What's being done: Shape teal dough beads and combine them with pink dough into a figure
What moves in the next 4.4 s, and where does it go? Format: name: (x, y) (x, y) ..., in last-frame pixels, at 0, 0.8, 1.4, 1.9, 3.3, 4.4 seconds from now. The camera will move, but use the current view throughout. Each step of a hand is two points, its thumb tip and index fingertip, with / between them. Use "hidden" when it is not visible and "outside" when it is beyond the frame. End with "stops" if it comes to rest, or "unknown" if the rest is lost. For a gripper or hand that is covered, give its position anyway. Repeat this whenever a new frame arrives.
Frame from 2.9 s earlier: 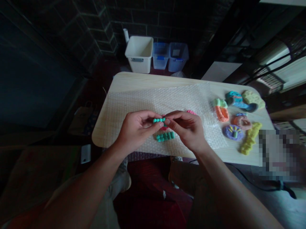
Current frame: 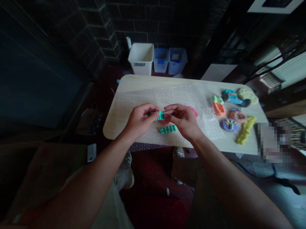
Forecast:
teal dough slab of small beads: (161, 116) (158, 121) (149, 126) stops
small teal dough lump: hidden hidden (139, 120) (137, 116) (145, 109) (153, 104)
left hand: (162, 113)/(162, 112) (160, 117)/(161, 115) (138, 120)/(139, 116) (140, 116)/(142, 115) (152, 114)/(155, 115) (155, 114)/(156, 117)
right hand: (163, 116)/(165, 110) (160, 120)/(161, 115) (153, 124)/(151, 124) (162, 113)/(160, 114) (153, 116)/(152, 117) (157, 116)/(153, 114)

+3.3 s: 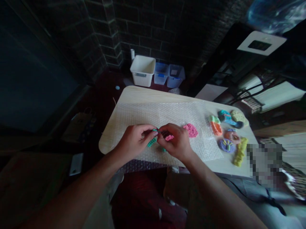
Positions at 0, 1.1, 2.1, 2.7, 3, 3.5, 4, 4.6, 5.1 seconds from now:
small teal dough lump: (156, 130) (160, 130) hidden (145, 125) (143, 129) (141, 136) (139, 143) stops
tiny teal dough bead: hidden hidden hidden hidden hidden hidden (183, 132) (178, 141) (173, 150)
left hand: (159, 133)/(161, 134) (161, 132)/(160, 135) (150, 125)/(150, 126) (147, 127)/(147, 126) (144, 130)/(145, 130) (141, 139)/(143, 138) (134, 142)/(139, 135) (147, 135)/(148, 132) (176, 150)/(173, 150)
right hand: (159, 135)/(157, 135) (162, 134)/(159, 132) (177, 116)/(177, 123) (175, 120)/(172, 121) (171, 125)/(173, 125) (174, 129)/(177, 129) (182, 135)/(178, 130) (183, 142)/(180, 141) (170, 154)/(172, 150)

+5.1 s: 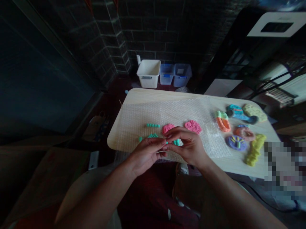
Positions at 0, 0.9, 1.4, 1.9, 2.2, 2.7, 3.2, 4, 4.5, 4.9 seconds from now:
teal dough slab of small beads: (153, 137) (153, 137) (152, 137) (152, 137) (153, 136) (155, 132) stops
tiny teal dough bead: (167, 143) hidden hidden hidden (174, 131) hidden hidden hidden hidden (174, 130)
left hand: (169, 141)/(168, 143) (167, 145)/(168, 143) (156, 138)/(157, 142) (153, 140)/(151, 138) (152, 138)/(154, 137) (155, 134)/(158, 130) stops
right hand: (164, 147)/(166, 143) (170, 136)/(165, 135) (171, 132)/(172, 135) (171, 130)/(170, 129) (171, 131)/(173, 132) (171, 128)/(173, 132) (175, 124)/(172, 131) (173, 126)/(173, 130) (172, 129)/(171, 128) (171, 130)/(171, 130)

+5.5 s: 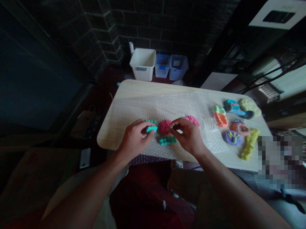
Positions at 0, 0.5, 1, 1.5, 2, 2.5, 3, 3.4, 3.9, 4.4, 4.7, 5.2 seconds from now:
right hand: (169, 128)/(169, 128) (168, 128)/(167, 128) (165, 131)/(168, 131) (166, 128)/(167, 134) (167, 128)/(165, 129) (167, 127)/(165, 132) (167, 130)/(164, 131) (165, 130)/(170, 131) (165, 129)/(167, 133) (168, 124)/(170, 138) (168, 126)/(172, 134) (167, 130)/(166, 131)

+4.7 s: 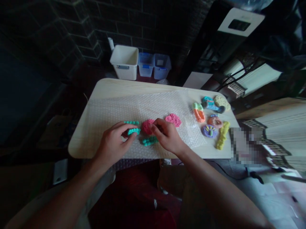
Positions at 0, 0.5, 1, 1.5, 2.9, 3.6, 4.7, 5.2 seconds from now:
right hand: (149, 125)/(153, 134) (149, 130)/(148, 131) (147, 128)/(149, 130) (149, 125)/(153, 135) (151, 123)/(150, 130) (148, 127)/(148, 131) (152, 126)/(150, 125) (153, 129)/(154, 133)

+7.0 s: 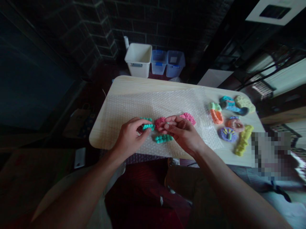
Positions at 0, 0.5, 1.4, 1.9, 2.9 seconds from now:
left hand: (150, 128)/(152, 125) (150, 128)/(152, 125) (150, 129)/(152, 125) (153, 129)/(153, 125) (157, 133)/(155, 128)

